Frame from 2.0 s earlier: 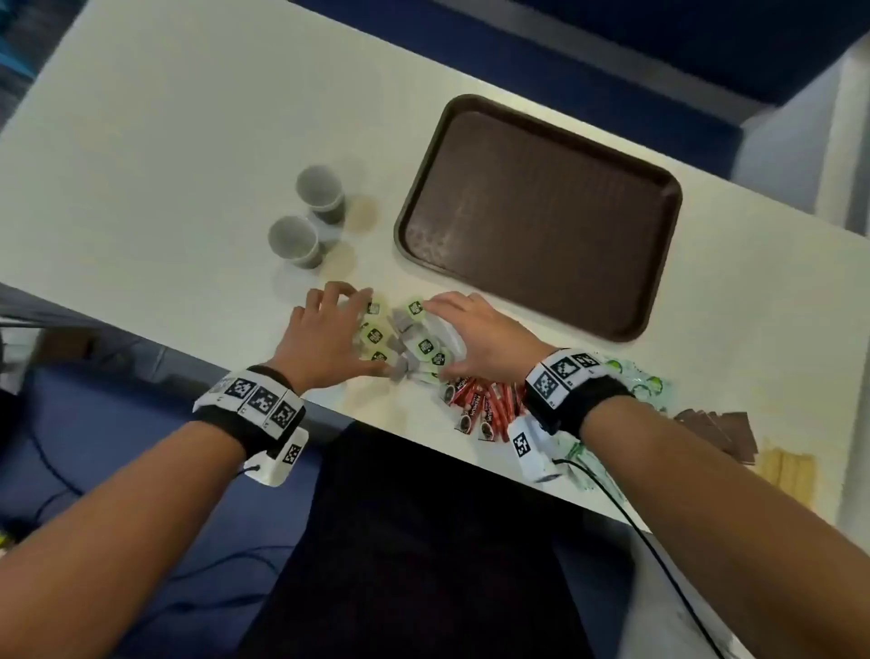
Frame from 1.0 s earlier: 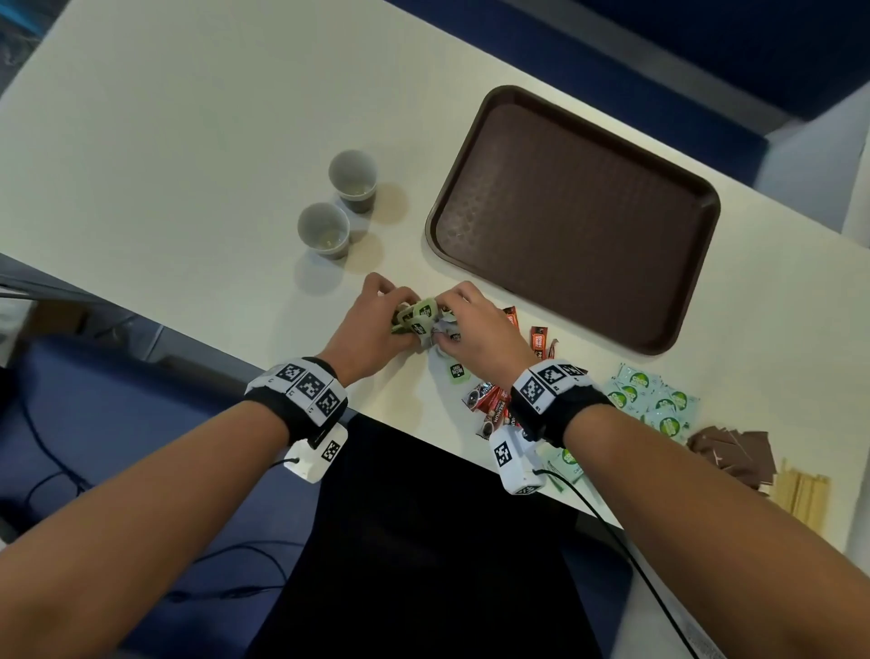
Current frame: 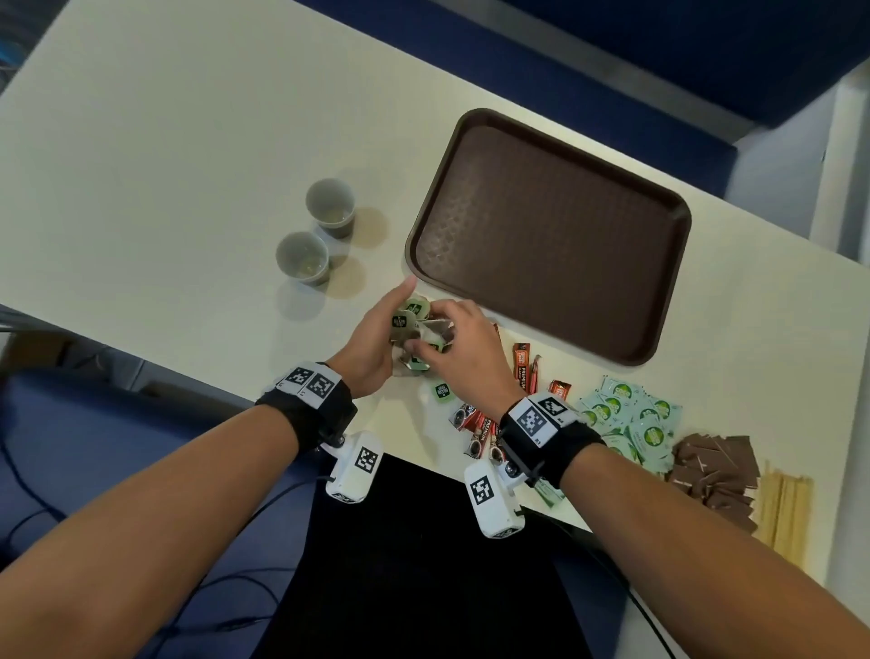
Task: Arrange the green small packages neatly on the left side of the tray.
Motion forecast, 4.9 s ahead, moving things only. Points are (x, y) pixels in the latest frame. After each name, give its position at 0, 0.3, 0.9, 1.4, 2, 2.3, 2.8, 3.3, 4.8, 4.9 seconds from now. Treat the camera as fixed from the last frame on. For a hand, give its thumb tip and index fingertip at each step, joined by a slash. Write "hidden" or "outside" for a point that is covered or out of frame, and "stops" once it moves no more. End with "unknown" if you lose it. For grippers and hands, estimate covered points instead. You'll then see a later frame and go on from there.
bunch of green-tagged tea bags: (415, 330) (420, 328) (425, 283) (421, 265) (428, 224) (441, 182) (436, 187) (450, 168) (447, 144) (443, 142)
green-tagged tea bag: hidden hidden hidden (455, 274) (506, 163) (492, 119) (490, 113) (494, 108) (494, 98) (494, 98)
green-tagged tea bag: hidden hidden (452, 259) (445, 238) (454, 191) (468, 149) (463, 157) (478, 134) (497, 95) (490, 103)
green-tagged tea bag: hidden hidden (425, 306) (415, 293) (423, 251) (437, 208) (433, 214) (450, 193) (461, 161) (458, 161)
left hand: (417, 279)/(444, 315) (430, 283)/(447, 311) (430, 254)/(444, 257) (422, 237)/(435, 241) (429, 198)/(449, 197) (448, 155)/(456, 169) (439, 162)/(449, 164) (455, 137)/(469, 141) (452, 113)/(458, 120) (448, 112)/(454, 118)
right hand: (411, 340)/(423, 312) (433, 313)/(431, 301) (461, 286)/(459, 274) (458, 270)/(453, 276) (507, 162)/(504, 157) (493, 112)/(486, 108) (495, 109)/(487, 93) (499, 102)/(493, 78) (507, 102)/(508, 100) (500, 108)/(501, 106)

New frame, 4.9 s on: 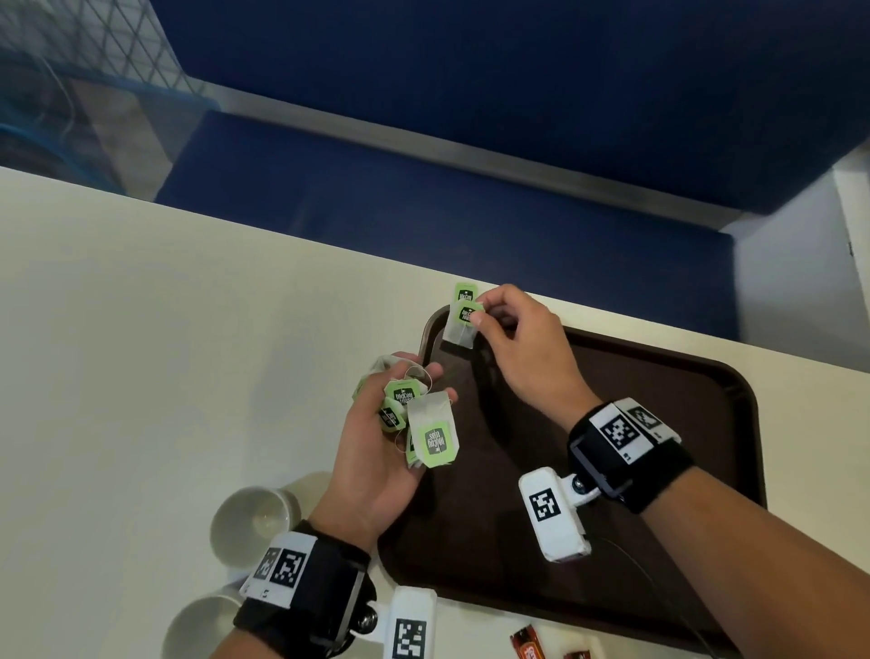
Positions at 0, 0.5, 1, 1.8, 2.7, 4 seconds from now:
bunch of green-tagged tea bags: (406, 406) (401, 411) (398, 414) (399, 403) (383, 401) (388, 399)
green-tagged tea bag: (432, 429) (428, 436) (425, 440) (447, 407) (462, 341) (455, 335)
left hand: (406, 365)/(417, 367) (401, 370)/(411, 373) (397, 374)/(408, 375) (407, 365)/(410, 366) (387, 359)/(395, 359) (389, 356)/(398, 360)
right hand: (475, 313)/(476, 310) (466, 327)/(492, 304) (462, 333)/(496, 308) (450, 420)/(456, 417) (469, 332)/(458, 317) (451, 349)/(488, 321)

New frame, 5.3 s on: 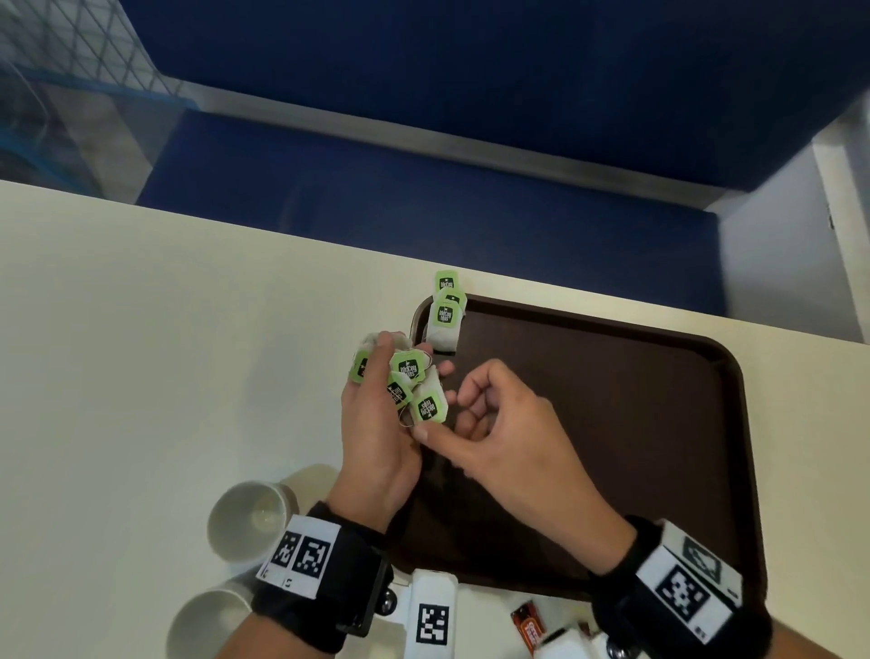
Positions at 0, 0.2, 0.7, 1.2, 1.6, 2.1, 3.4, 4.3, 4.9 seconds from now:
bunch of green-tagged tea bags: (401, 379) (395, 382) (387, 392) (364, 396) (358, 396) (362, 392) (393, 385) (379, 396) (389, 396)
green-tagged tea bag: (430, 401) (430, 395) (444, 385) (439, 351) (440, 345) (439, 340) (441, 325) stops
green-tagged tea bag: hidden hidden hidden hidden hidden hidden (416, 385) (438, 359) (438, 351)
left hand: (390, 335)/(408, 341) (384, 340)/(402, 346) (379, 348)/(397, 355) (350, 351)/(369, 359) (344, 351)/(363, 357) (350, 347)/(368, 353) (389, 343)/(410, 348) (370, 350)/(383, 353) (378, 351)/(398, 350)
right hand: (414, 427)/(456, 409) (443, 408)/(456, 401) (448, 384)/(452, 375) (443, 341)/(435, 330) (442, 331)/(428, 320) (453, 316)/(441, 295) (436, 379)/(425, 375) (442, 340)/(431, 332) (447, 323)/(439, 310)

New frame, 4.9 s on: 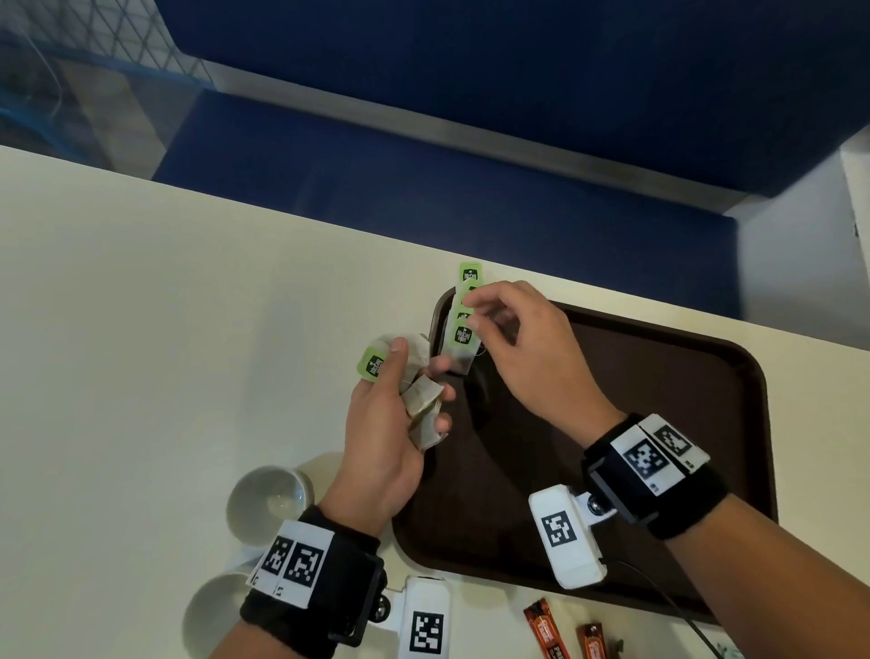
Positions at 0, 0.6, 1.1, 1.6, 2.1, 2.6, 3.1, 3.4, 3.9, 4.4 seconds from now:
bunch of green-tagged tea bags: (412, 386) (429, 391) (435, 405) (401, 408) (405, 413) (410, 415) (452, 452) (455, 494) (423, 487) (415, 459)
green-tagged tea bag: hidden (449, 361) (450, 356) (460, 375) (460, 358) (459, 358) (465, 360) stops
green-tagged tea bag: hidden hidden hidden hidden hidden hidden (429, 390) (458, 425) (464, 390) (456, 373)
left hand: (404, 340)/(422, 340) (431, 344)/(459, 349) (440, 353)/(472, 359) (397, 362)/(433, 355) (401, 366)/(437, 359) (406, 363)/(442, 361) (456, 385)/(489, 411) (490, 440)/(512, 469) (442, 429)/(468, 440) (432, 400)/(456, 402)
right hand: (474, 315)/(466, 302) (479, 366)/(437, 352) (467, 334)/(457, 333) (461, 352)/(458, 353) (468, 334)/(464, 331) (464, 334)/(461, 319) (455, 386)/(443, 369) (457, 423)/(453, 425) (462, 374)/(458, 371) (458, 359)/(454, 347)

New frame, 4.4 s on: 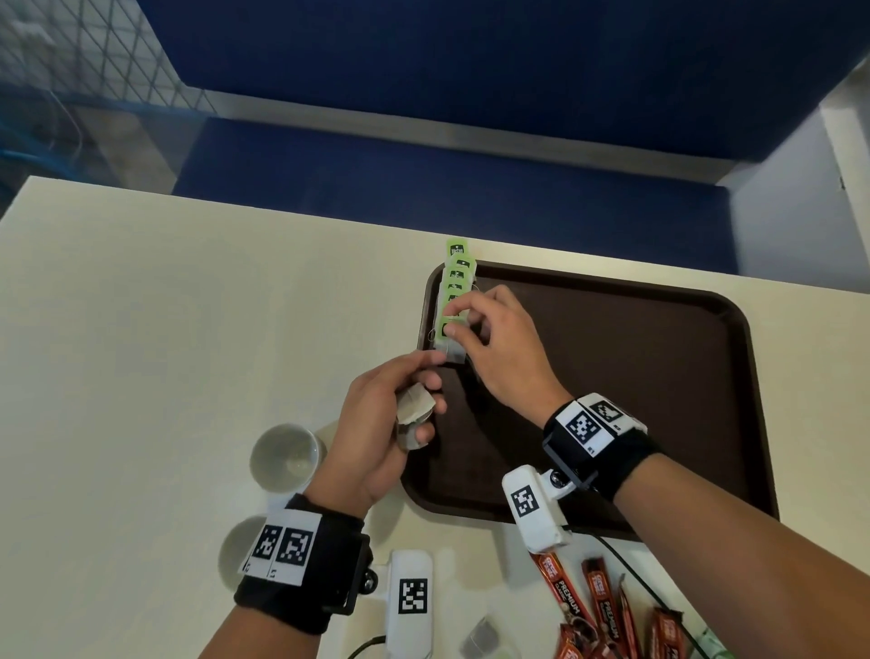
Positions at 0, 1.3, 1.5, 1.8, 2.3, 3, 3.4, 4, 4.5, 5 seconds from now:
bunch of green-tagged tea bags: (415, 412) (432, 360) (433, 346) (442, 369) (441, 368) hidden hidden hidden hidden hidden
green-tagged tea bag: hidden hidden hidden hidden (458, 325) (466, 326) (460, 357) (451, 354) stops
green-tagged tea bag: hidden hidden hidden hidden hidden (428, 401) (406, 383) (407, 375) stops
left hand: (425, 357)/(449, 360) (438, 310)/(449, 307) (426, 299)/(444, 293) (425, 299)/(459, 309) (437, 300)/(464, 309) (452, 333)/(461, 338) (403, 323)/(424, 335) (400, 313)/(425, 326) stops
right hand: (449, 324)/(445, 313) (467, 371)/(456, 342) (469, 362)/(457, 326) (469, 357)/(443, 344) (484, 316)/(470, 316) (473, 328)/(468, 321) (466, 356)/(460, 354) (457, 354)/(464, 342) (454, 350)/(474, 334) (451, 352)/(473, 335)

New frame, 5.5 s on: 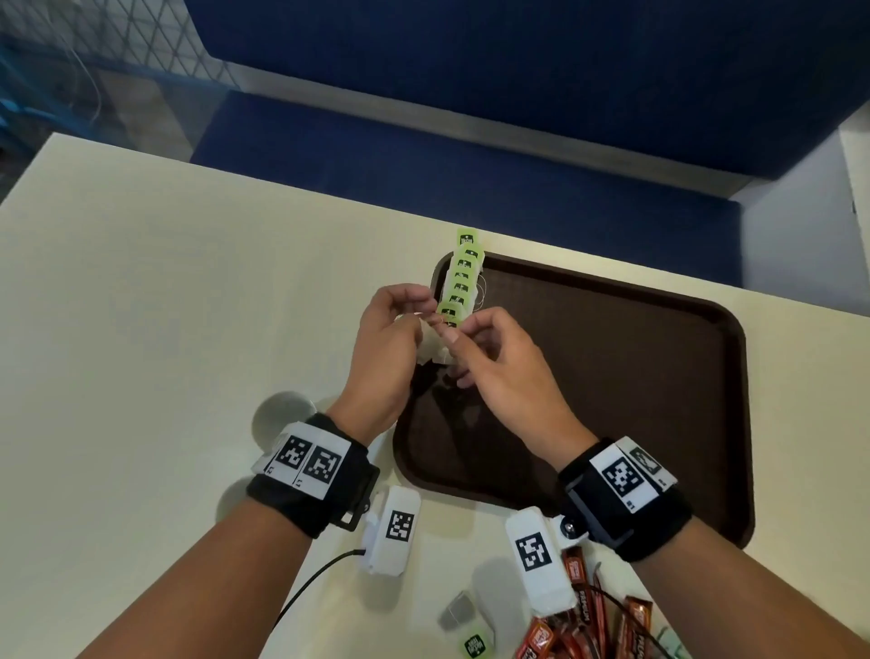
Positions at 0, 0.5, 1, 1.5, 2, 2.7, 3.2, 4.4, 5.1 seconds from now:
green-tagged tea bag: (432, 342) (450, 340) (470, 342) (462, 345) (456, 354) (443, 363) (449, 355) stops
green-tagged tea bag: (468, 629) (468, 629) (468, 629) (468, 629) (468, 629) (468, 629) (468, 629) (485, 456) (440, 386)
left hand: (411, 338)/(424, 299) (442, 355)/(455, 301) (456, 334)/(457, 333) (458, 320)/(469, 337) (451, 351)/(448, 349) (434, 349)/(428, 334) (443, 345)/(436, 320) (479, 453)/(487, 455) (400, 488)/(411, 483)
right hand: (447, 329)/(458, 331) (458, 359)/(468, 343) (473, 352)/(475, 345) (453, 361)/(471, 347) (470, 347)/(466, 345) (460, 360)/(463, 358) (471, 388)/(475, 388) (484, 476)/(484, 472) (441, 381)/(434, 370)

